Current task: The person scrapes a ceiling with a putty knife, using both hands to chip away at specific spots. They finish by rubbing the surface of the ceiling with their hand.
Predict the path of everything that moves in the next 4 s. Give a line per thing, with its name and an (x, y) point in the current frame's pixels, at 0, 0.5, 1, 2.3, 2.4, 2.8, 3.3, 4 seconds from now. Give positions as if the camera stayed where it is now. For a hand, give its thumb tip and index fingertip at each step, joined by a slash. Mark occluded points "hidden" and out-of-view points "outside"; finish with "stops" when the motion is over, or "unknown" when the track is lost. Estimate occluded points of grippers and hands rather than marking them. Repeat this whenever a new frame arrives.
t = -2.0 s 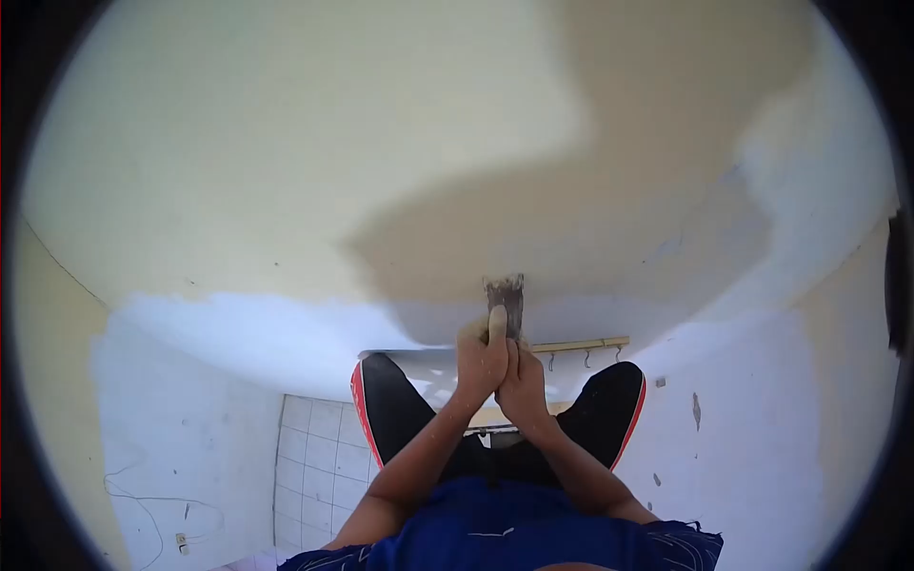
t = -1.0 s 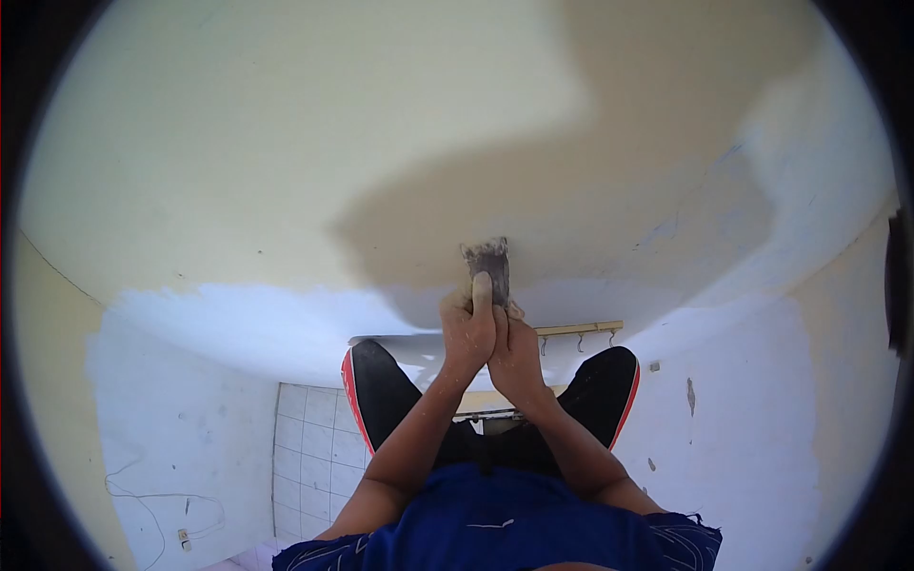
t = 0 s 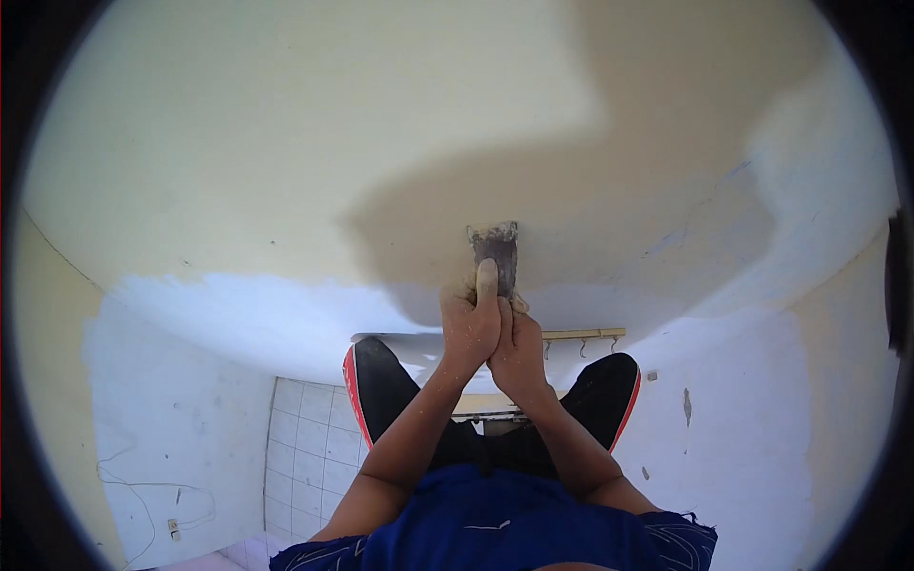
metal putty knife: (496, 267) (495, 268) (499, 315) (503, 311) (505, 311) (526, 311) (535, 299) (547, 300)
left hand: (489, 263)/(509, 298) (491, 263)/(503, 300) (496, 311)/(502, 335) (500, 302)/(501, 328) (500, 301)/(502, 329) (518, 304)/(538, 325) (525, 299)/(554, 309) (530, 294)/(563, 301)
right hand: (499, 304)/(484, 322) (495, 308)/(484, 318) (498, 341)/(479, 359) (490, 341)/(485, 345) (493, 341)/(486, 346) (530, 335)/(527, 345) (551, 328)/(563, 328) (566, 327)/(576, 325)

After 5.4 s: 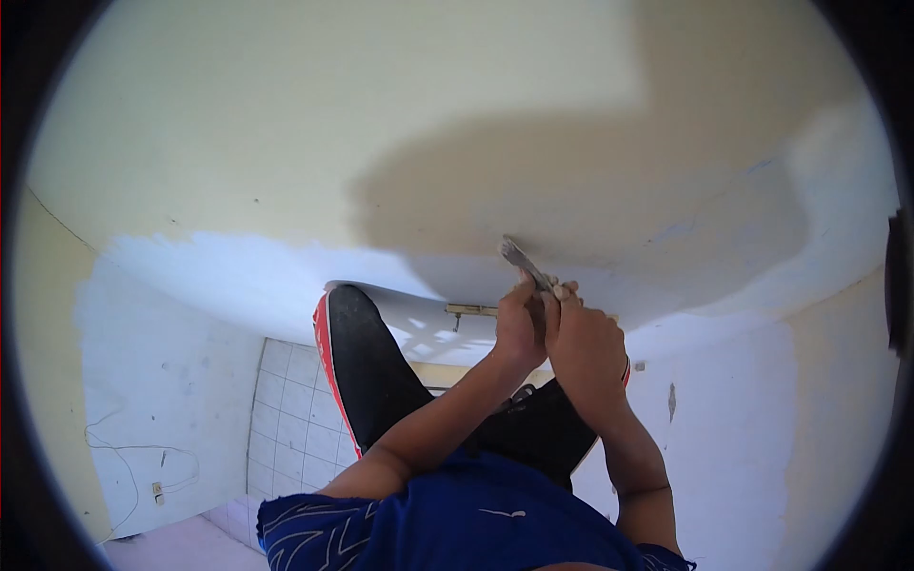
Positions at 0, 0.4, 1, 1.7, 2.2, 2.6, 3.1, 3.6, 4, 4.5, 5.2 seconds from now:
metal putty knife: (533, 271) (528, 270) (540, 279) (523, 275) (515, 279) (512, 277) (501, 284) (509, 283) (447, 274) (489, 283) (394, 263)
left hand: (528, 274)/(558, 283) (513, 266)/(545, 274) (516, 261)/(543, 274) (498, 260)/(527, 271) (496, 265)/(516, 269) (493, 265)/(516, 270) (477, 265)/(502, 273) (484, 263)/(514, 280) (419, 253)/(448, 263) (459, 260)/(493, 278) (367, 247)/(393, 252)
right hand: (553, 300)/(566, 308) (548, 296)/(564, 295) (570, 323)/(563, 305) (556, 318)/(550, 297) (542, 322)/(539, 303) (540, 315)/(534, 293) (524, 324)/(519, 299) (532, 326)/(529, 307) (472, 309)/(468, 287) (511, 326)/(507, 305) (417, 299)/(412, 280)

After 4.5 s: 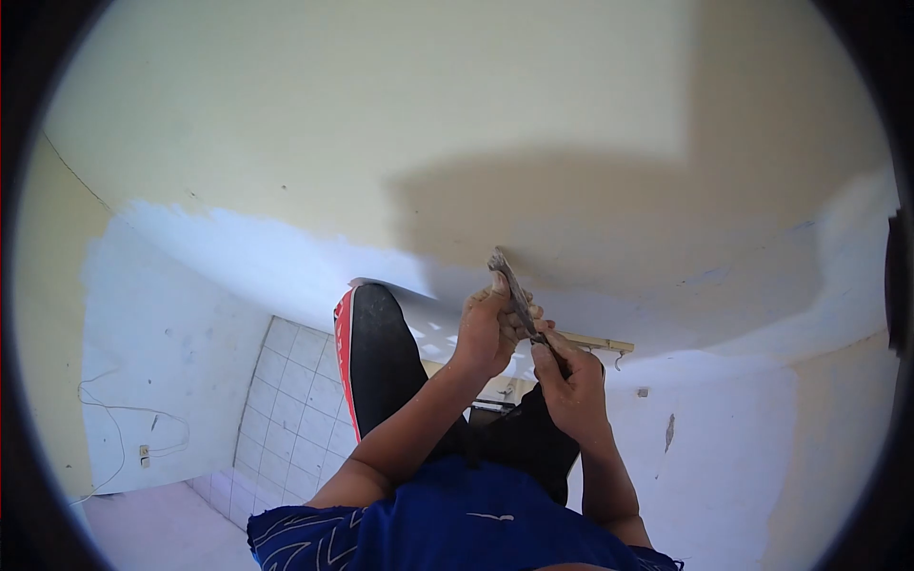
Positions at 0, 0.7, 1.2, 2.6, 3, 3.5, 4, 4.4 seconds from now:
metal putty knife: (521, 303) (425, 270) (527, 299) (488, 291) (433, 272) (493, 292) (424, 269) (512, 300)
left hand: (493, 275)/(525, 297) (397, 249)/(425, 258) (509, 277)/(530, 296) (464, 266)/(492, 284) (404, 248)/(436, 261) (466, 263)/(497, 286) (398, 246)/(426, 257) (484, 269)/(514, 290)
right hand: (539, 351)/(536, 327) (447, 312)/(442, 291) (547, 352)/(540, 332) (508, 339)/(499, 322) (454, 322)/(451, 300) (511, 342)/(501, 323) (447, 317)/(443, 295) (528, 346)/(528, 323)

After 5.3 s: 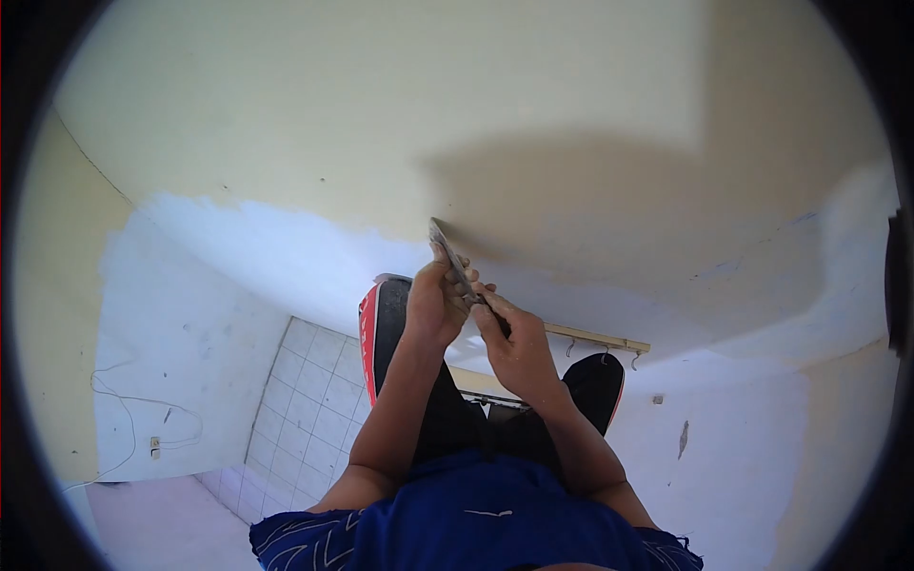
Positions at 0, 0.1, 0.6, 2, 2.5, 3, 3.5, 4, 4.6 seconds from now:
metal putty knife: (458, 268) (483, 279) (523, 295) (409, 260) (508, 288) (537, 297) (447, 267) (514, 291) (581, 304)
left hand: (439, 251)/(462, 260) (459, 259)/(484, 268) (503, 271)/(527, 291) (394, 244)/(411, 250) (482, 263)/(510, 282) (515, 273)/(541, 293) (430, 252)/(451, 256) (488, 265)/(516, 282) (557, 280)/(580, 300)
right hand: (480, 312)/(479, 293) (502, 322)/(501, 300) (533, 342)/(532, 323) (427, 293)/(429, 280) (522, 331)/(524, 315) (553, 337)/(553, 318) (467, 301)/(470, 282) (532, 329)/(532, 309) (595, 341)/(592, 326)

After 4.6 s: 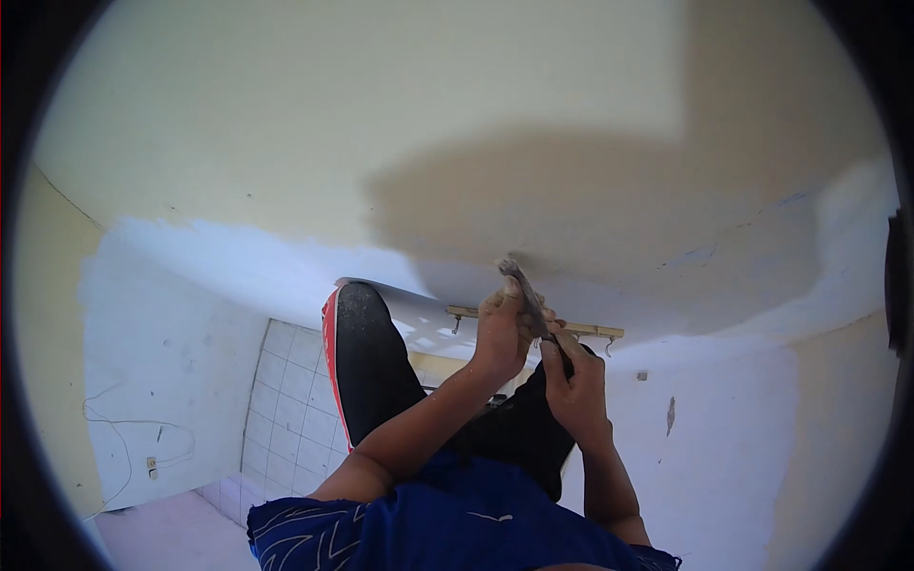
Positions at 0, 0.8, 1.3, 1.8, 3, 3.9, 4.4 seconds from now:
metal putty knife: (531, 303) (476, 294) (528, 305) (423, 282) (495, 297) (503, 299) (501, 294)
left hand: (504, 277)/(532, 297) (448, 269)/(477, 287) (509, 282)/(530, 301) (400, 262)/(428, 270) (480, 271)/(500, 296) (491, 277)/(510, 306) (490, 268)/(511, 301)
right hand: (548, 343)/(546, 325) (494, 339)/(495, 317) (538, 351)/(542, 336) (444, 319)/(447, 304) (505, 340)/(493, 324) (505, 340)/(490, 336) (509, 337)/(490, 332)

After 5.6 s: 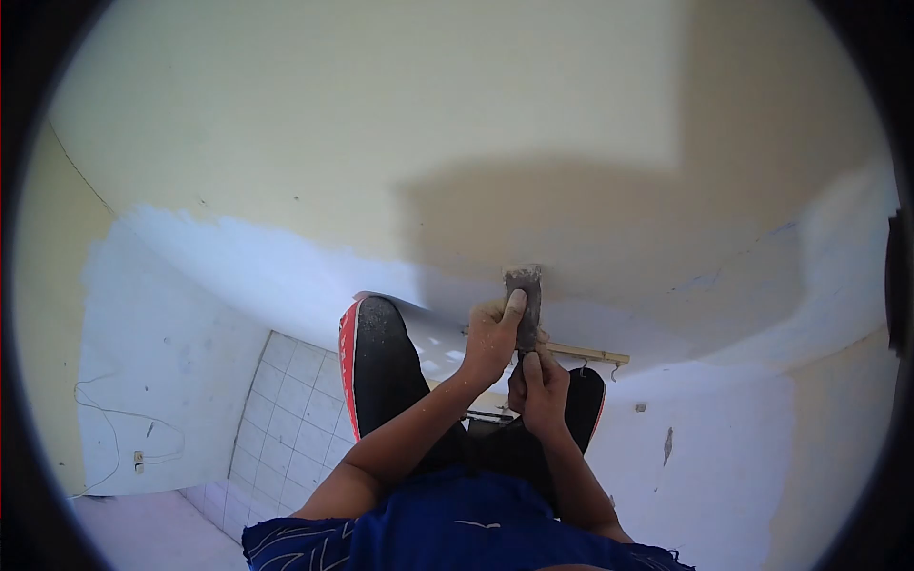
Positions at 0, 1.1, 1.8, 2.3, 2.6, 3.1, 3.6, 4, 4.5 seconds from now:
metal putty knife: (527, 313) (509, 309) (506, 315) (501, 312) (498, 310) (488, 301) (497, 308) (501, 308) (504, 305)
left hand: (519, 286)/(533, 318) (503, 283)/(517, 317) (499, 292)/(514, 324) (492, 286)/(508, 317) (488, 285)/(505, 316) (480, 279)/(499, 311) (489, 284)/(500, 317) (497, 284)/(505, 317) (498, 282)/(511, 315)
right hand: (529, 351)/(511, 346) (513, 351)/(496, 342) (510, 356)/(494, 350) (503, 352)/(490, 349) (501, 353)/(487, 351) (493, 345)/(480, 338) (501, 348)/(488, 365) (504, 344)/(487, 353) (509, 343)/(497, 359)

